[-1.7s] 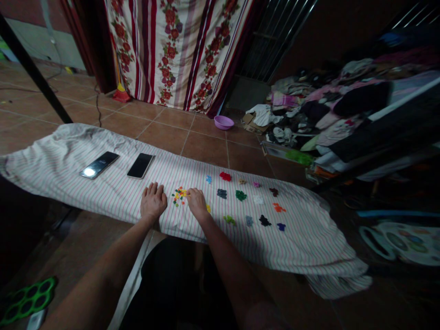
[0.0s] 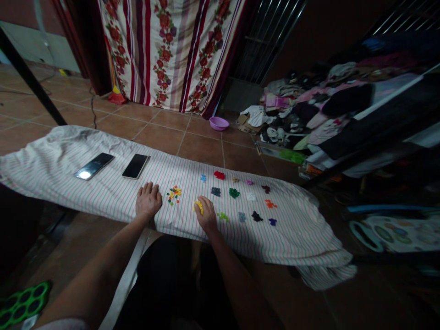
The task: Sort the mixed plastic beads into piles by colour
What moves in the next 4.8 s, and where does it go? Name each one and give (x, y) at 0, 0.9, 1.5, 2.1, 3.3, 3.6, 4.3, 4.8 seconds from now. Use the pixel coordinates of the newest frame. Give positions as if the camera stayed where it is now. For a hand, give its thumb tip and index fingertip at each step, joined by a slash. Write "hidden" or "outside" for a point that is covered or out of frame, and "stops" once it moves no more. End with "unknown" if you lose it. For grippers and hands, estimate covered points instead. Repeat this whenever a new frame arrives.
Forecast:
yellow bead: hidden hidden hidden hidden (178, 193) (179, 193) (199, 194) (197, 201)
right hand: (197, 205)/(196, 198) (195, 205)/(196, 199) (196, 204)/(197, 199) (190, 191)/(188, 186) (181, 195)/(178, 195) (181, 195)/(177, 194) (202, 197)/(197, 196) (202, 205)/(197, 203)

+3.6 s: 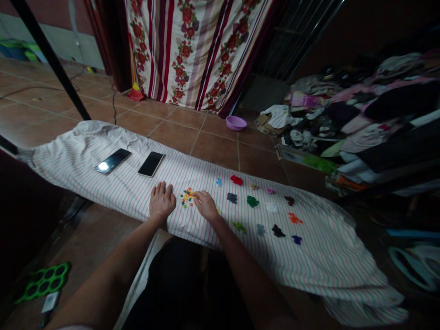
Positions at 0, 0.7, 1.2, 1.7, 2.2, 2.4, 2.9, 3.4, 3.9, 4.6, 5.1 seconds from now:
yellow bead: (193, 196) (215, 200) (212, 207) hidden hidden hidden hidden hidden hidden hidden hidden
right hand: (195, 199)/(191, 197) (217, 203)/(212, 201) (217, 212)/(211, 209) (207, 215)/(207, 207) (210, 214)/(207, 210) (207, 216)/(207, 209) (207, 214)/(206, 208) (207, 215)/(205, 207) (203, 202)/(198, 199) (194, 196)/(192, 198) (194, 196)/(193, 197)

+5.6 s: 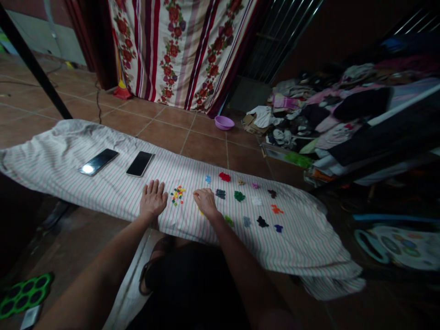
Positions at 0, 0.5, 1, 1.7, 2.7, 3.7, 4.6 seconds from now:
yellow bead: (194, 193) (202, 198) (203, 200) (204, 202) hidden hidden hidden
right hand: (195, 195)/(193, 196) (205, 199)/(200, 200) (208, 203)/(201, 202) (209, 207)/(203, 201) (198, 206)/(194, 205) (199, 202)/(196, 201) (169, 203)/(174, 189)

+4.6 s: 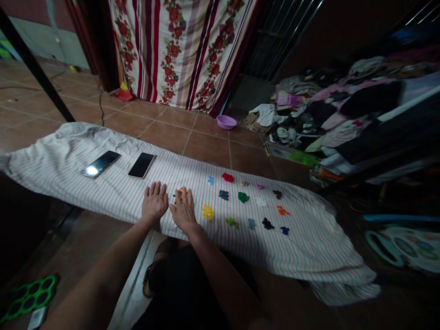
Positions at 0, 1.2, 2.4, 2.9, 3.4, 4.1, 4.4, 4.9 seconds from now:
orange bead: hidden hidden hidden (185, 192) (186, 190) (220, 192) (242, 200) (271, 213)
right hand: (171, 205)/(176, 191) (177, 185)/(177, 181) (190, 195)/(185, 193) (186, 195)/(183, 192) (187, 193)/(186, 193) (221, 196)/(218, 193) (243, 204)/(240, 199) (273, 216)/(268, 212)

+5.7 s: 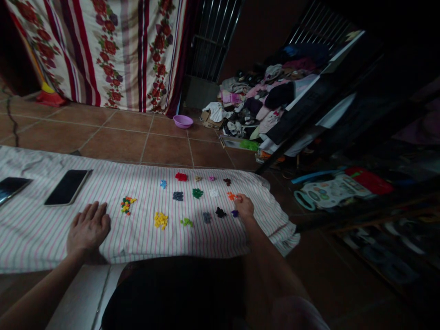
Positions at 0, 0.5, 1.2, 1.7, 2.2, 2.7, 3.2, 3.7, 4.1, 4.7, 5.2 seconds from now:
right hand: (237, 200)/(236, 196) (229, 199)/(232, 193) (229, 196)/(227, 193) (232, 200)/(230, 194) (228, 198)/(225, 194) (229, 198)/(225, 195) (229, 196)/(224, 195) (234, 197)/(227, 194) (235, 195)/(229, 193) (202, 189)/(197, 188) (137, 209)/(131, 211)

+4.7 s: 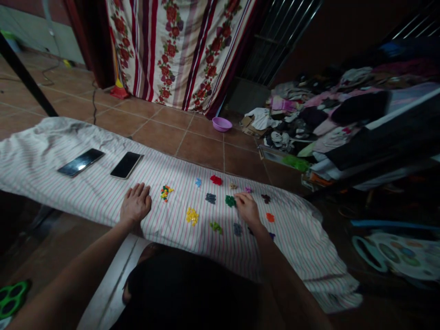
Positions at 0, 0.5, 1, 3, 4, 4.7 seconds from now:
orange bead: hidden (170, 197) (168, 196) (276, 218) (275, 218) hidden
right hand: (238, 199)/(233, 197) (174, 200)/(169, 200) (168, 200)/(165, 199) (279, 223)/(274, 217) (277, 224)/(271, 216) (257, 213)/(250, 209)

